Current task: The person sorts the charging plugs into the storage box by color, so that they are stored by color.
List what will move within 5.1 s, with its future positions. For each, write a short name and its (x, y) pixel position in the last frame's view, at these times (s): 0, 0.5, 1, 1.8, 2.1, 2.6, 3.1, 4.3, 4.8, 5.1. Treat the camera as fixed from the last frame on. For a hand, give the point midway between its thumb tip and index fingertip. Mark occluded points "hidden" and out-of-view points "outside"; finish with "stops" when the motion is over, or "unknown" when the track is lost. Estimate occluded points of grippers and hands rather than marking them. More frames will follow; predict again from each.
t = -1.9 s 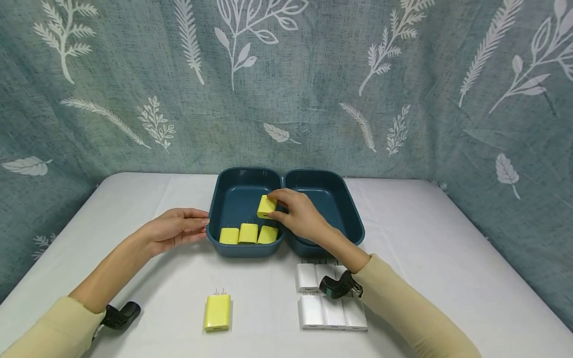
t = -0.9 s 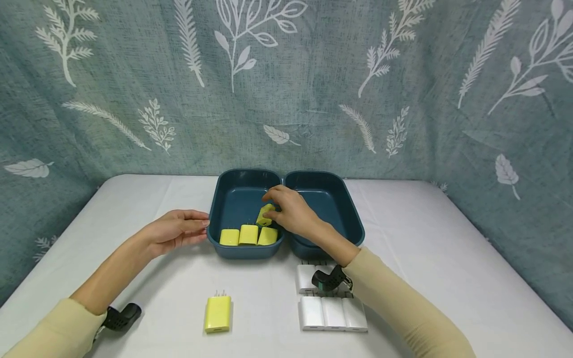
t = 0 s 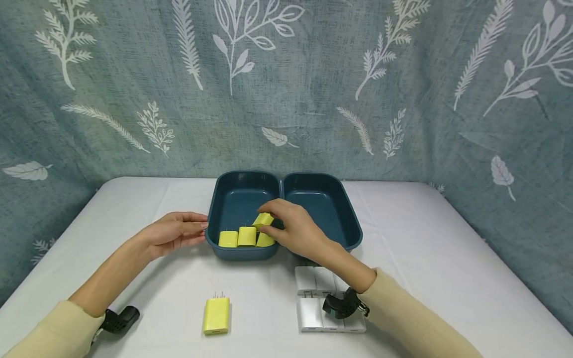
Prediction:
yellow charging plug: (216, 314) (216, 314) (216, 314) (215, 316) (215, 315) (223, 302) (237, 271) (255, 208) (254, 204) (251, 204)
right hand: (266, 221) (243, 260) (228, 299) (224, 316) (227, 311) (235, 300) (250, 273) (265, 209) (263, 204) (260, 203)

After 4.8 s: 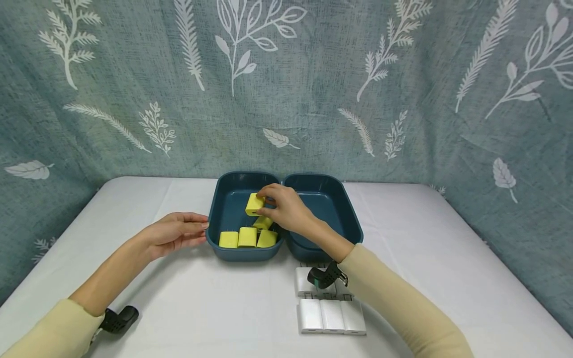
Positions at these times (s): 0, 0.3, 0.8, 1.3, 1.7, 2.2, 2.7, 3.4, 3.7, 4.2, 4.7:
yellow charging plug: (255, 205) (252, 205) (248, 215) stops
right hand: (264, 204) (261, 204) (255, 207) (261, 204) (269, 205) (286, 209) (316, 222) (345, 254) (348, 270) (348, 282) (348, 281)

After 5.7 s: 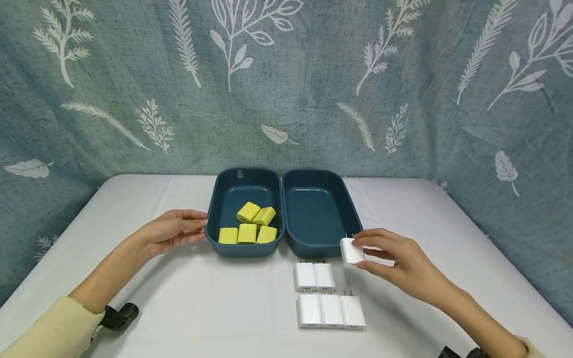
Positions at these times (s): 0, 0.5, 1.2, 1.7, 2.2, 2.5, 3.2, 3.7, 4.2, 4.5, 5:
white charging plug: (352, 252) (351, 234) (347, 223) (327, 233) stops
right hand: (360, 254) (359, 236) (354, 224) (355, 225) (360, 238) (358, 255) (359, 296) (356, 307) (355, 308) (354, 308) (360, 304)

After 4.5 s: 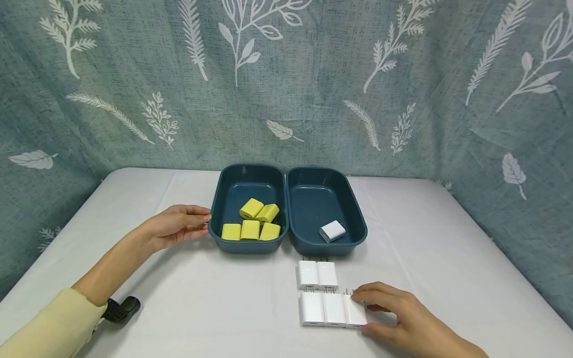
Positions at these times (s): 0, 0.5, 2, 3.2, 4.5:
white charging plug: (355, 310) (356, 306) (349, 241) (322, 223) (304, 232)
right hand: (358, 308) (364, 304) (359, 243) (330, 223) (332, 225)

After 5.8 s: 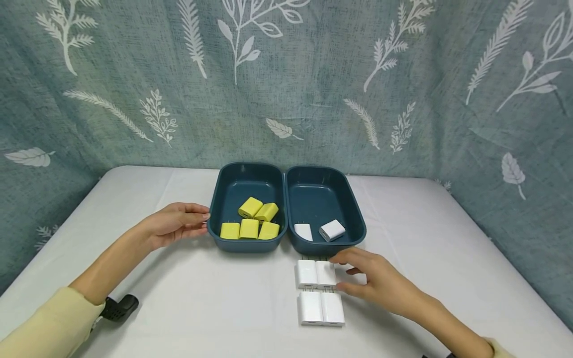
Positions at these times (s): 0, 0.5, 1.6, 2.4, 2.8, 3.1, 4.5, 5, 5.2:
white charging plug: (326, 273) (327, 273) (330, 271) (334, 266) (339, 252) (344, 235) (338, 200) (334, 211) (334, 211)
right hand: (338, 272) (334, 273) (338, 272) (344, 266) (350, 253) (354, 236) (346, 200) (340, 201) (341, 202)

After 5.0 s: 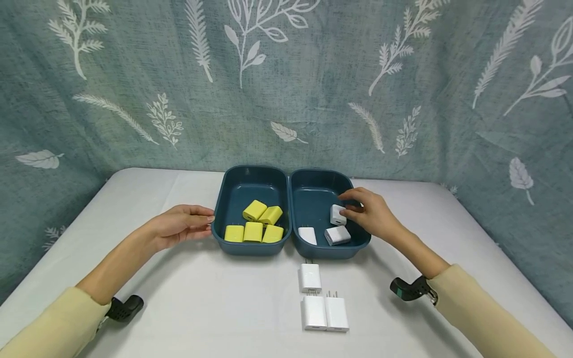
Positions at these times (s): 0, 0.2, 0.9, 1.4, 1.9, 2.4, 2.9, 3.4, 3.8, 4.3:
right hand: (344, 205) (345, 205) (348, 212) (339, 229) (326, 264) (320, 283) (316, 279) (316, 275) (321, 274) (326, 277)

